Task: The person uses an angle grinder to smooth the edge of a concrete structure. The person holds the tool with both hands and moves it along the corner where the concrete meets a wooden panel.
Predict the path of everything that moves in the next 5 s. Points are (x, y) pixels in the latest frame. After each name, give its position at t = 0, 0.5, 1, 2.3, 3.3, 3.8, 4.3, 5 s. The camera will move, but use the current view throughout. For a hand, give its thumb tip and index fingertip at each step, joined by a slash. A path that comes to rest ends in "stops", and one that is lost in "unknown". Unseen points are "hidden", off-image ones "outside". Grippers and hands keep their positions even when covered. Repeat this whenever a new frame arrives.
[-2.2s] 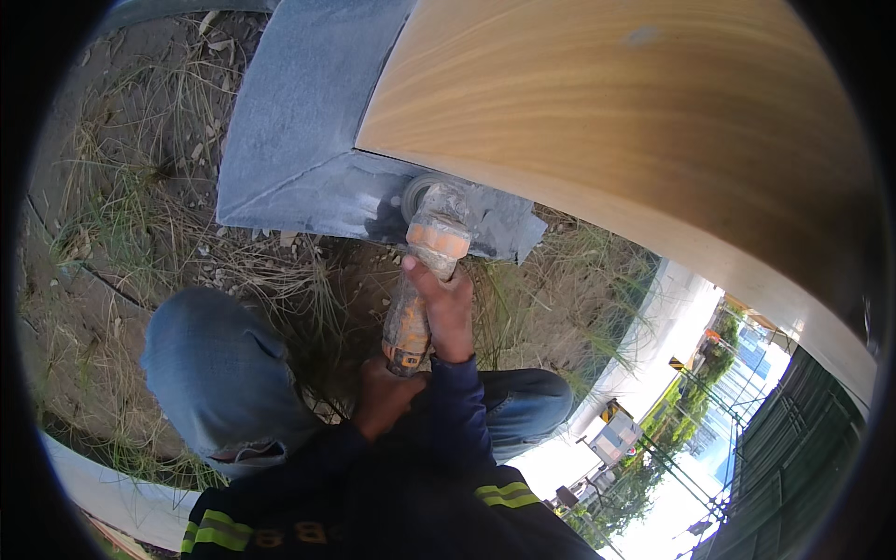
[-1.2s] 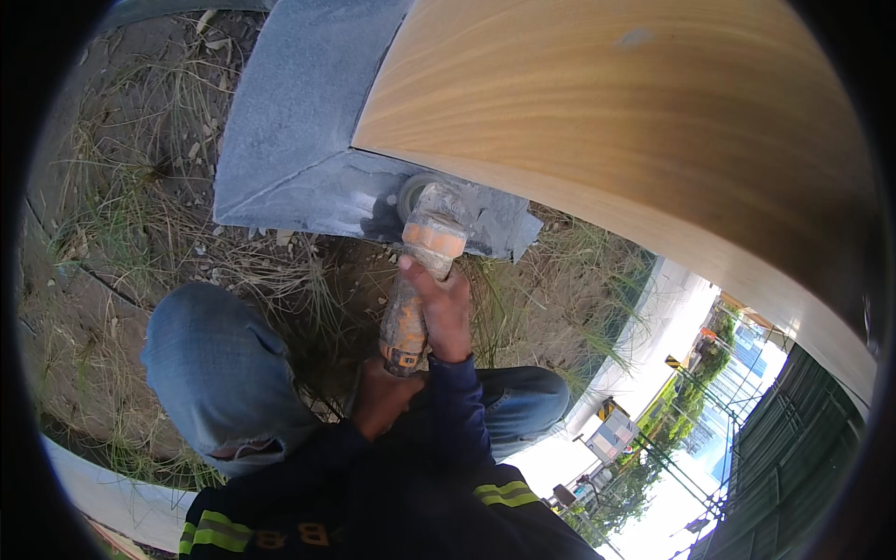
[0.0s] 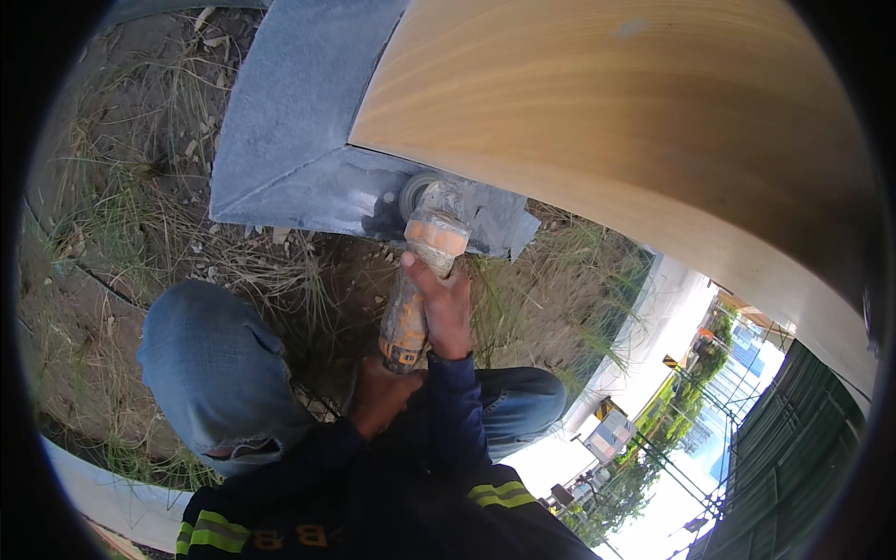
right hand: (411, 259)/(414, 245) (413, 257)/(417, 243) (418, 258)/(421, 244) (417, 260)/(422, 246) (426, 256)/(427, 246) stops

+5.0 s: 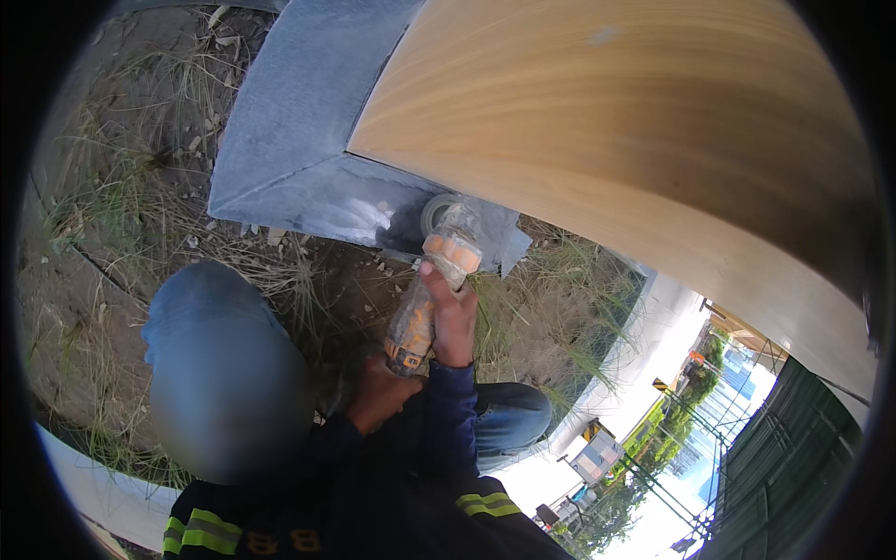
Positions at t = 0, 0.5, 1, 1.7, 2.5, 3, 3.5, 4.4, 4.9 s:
dusty orange angle grinder: (440, 274) (439, 272) (441, 272) (438, 276) (433, 280) (427, 276) (414, 269) (413, 264) (421, 265)
left hand: (421, 379)/(412, 367) (421, 376)/(409, 365) (421, 377)/(411, 366) (420, 378)/(409, 371) (412, 379)/(403, 374) (404, 373)/(394, 366) (397, 367)/(390, 364) (401, 366)/(396, 359) (407, 368)/(400, 365)
right hand: (429, 266)/(430, 256) (427, 264)/(429, 254) (428, 266)/(431, 255) (430, 267)/(432, 256) (423, 270)/(424, 261) (414, 268)/(417, 259) (404, 260)/(404, 252) (404, 254)/(405, 245) (410, 258)/(415, 244)

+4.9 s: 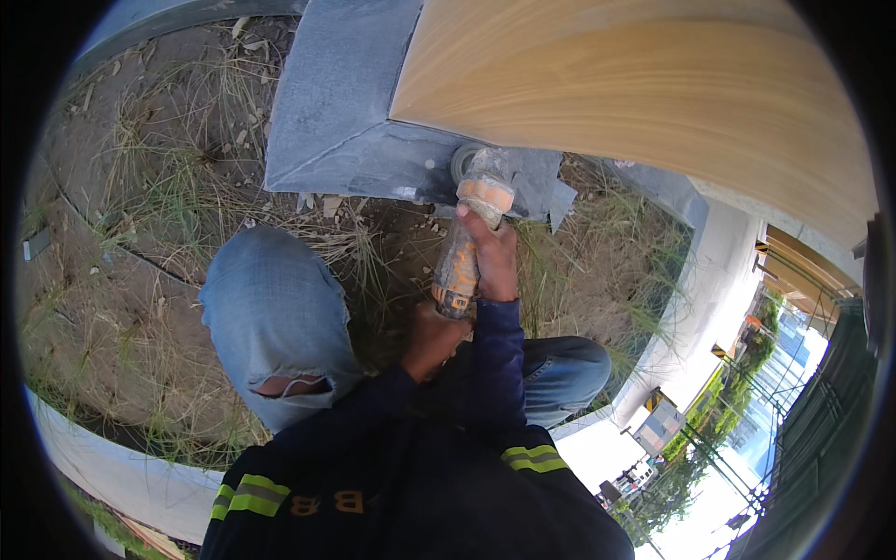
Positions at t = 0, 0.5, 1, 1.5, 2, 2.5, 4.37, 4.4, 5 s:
dusty orange angle grinder: (475, 218) (479, 218) (485, 220) (486, 219) (478, 219) (466, 217) (447, 223) (446, 223) (427, 219)
left hand: (469, 321)/(463, 319) (473, 323)/(465, 317) (474, 322)/(468, 317) (478, 319)/(470, 317) (473, 322)/(464, 320) (463, 322)/(458, 318) (455, 328)/(446, 319) (455, 328)/(446, 319) (441, 325)/(429, 321)
right hand: (463, 210)/(466, 200) (470, 210)/(472, 200) (474, 210)/(476, 201) (478, 209)/(477, 205) (465, 209)/(469, 200) (453, 208)/(455, 200) (429, 213)/(434, 203) (429, 213)/(433, 202) (404, 212)/(411, 206)

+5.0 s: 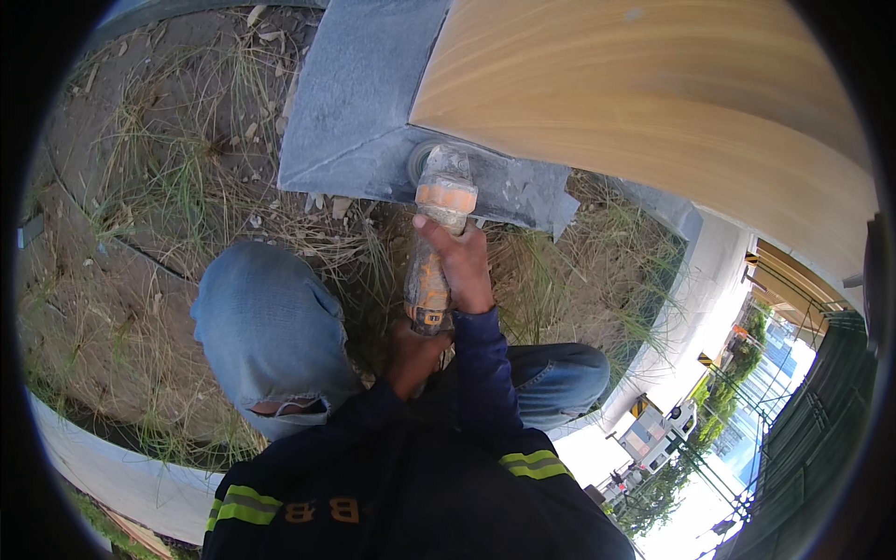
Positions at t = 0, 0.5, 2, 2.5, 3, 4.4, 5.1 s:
dusty orange angle grinder: (441, 227) (417, 224) (418, 223) (423, 223) (427, 227) (432, 226) (439, 226)
right hand: (421, 219)/(425, 213) (392, 218)/(403, 210) (392, 219)/(404, 209) (395, 218)/(407, 212) (400, 222)/(411, 212) (408, 220)/(416, 214) (415, 218)/(423, 211)

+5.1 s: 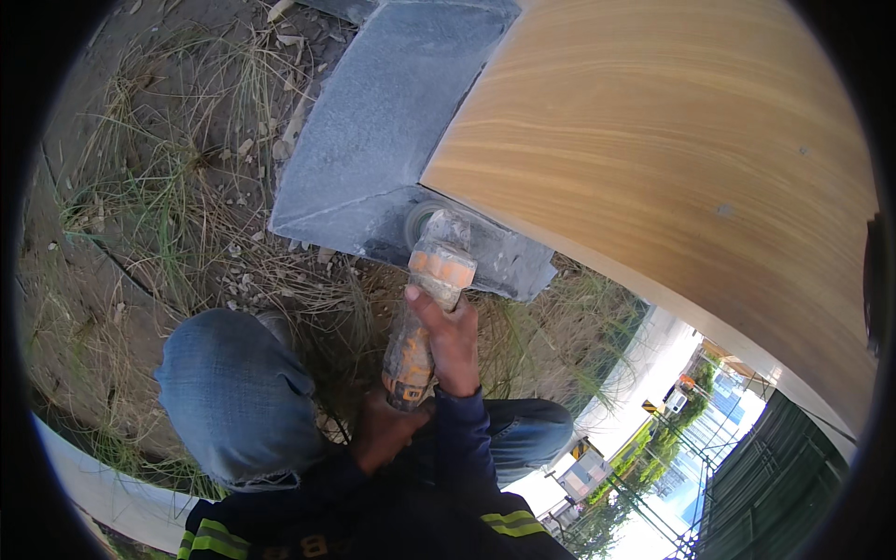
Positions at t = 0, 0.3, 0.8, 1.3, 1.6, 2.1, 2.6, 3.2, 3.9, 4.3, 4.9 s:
dusty orange angle grinder: (431, 294) (430, 293) (434, 295) (432, 292) (437, 296) (449, 309) (429, 298) (433, 303) (424, 292) (425, 289) (417, 294)
left hand: (431, 410)/(412, 392) (434, 407)/(413, 389) (432, 410)/(414, 395) (433, 407)/(416, 396) (435, 403)/(416, 396) (438, 411)/(427, 409) (420, 398)/(412, 391) (422, 403)/(417, 392) (419, 397)/(409, 386) stops
right hand: (413, 289)/(418, 276) (413, 288)/(417, 274) (416, 289)/(422, 279) (416, 288)/(419, 276) (421, 289)/(425, 279) (439, 301)/(442, 287) (414, 293)/(419, 277) (416, 296)/(420, 278) (407, 287)/(410, 278) (406, 286)/(411, 270) (399, 291)/(405, 275)

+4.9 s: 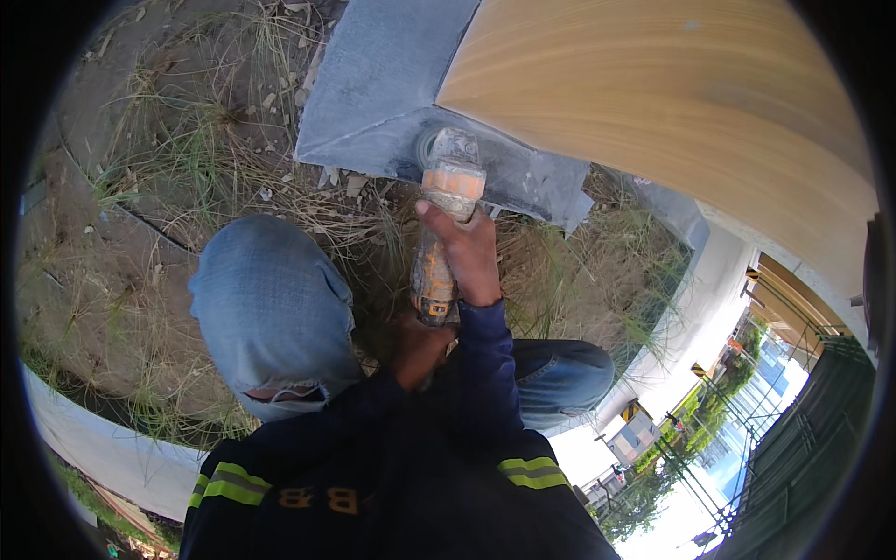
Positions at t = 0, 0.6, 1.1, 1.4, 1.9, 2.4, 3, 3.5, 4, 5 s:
dusty orange angle grinder: (447, 213) (462, 216) (463, 218) (440, 211) (452, 214) (444, 214) (422, 215) (434, 221) (433, 220) (451, 226)
right hand: (425, 205)/(434, 195) (438, 203)/(446, 197) (439, 207)/(447, 197) (415, 207)/(424, 196) (422, 207)/(433, 199) (415, 209)/(429, 198) (395, 216)/(409, 203) (407, 218)/(421, 208) (405, 217)/(419, 204) (421, 221)/(434, 209)

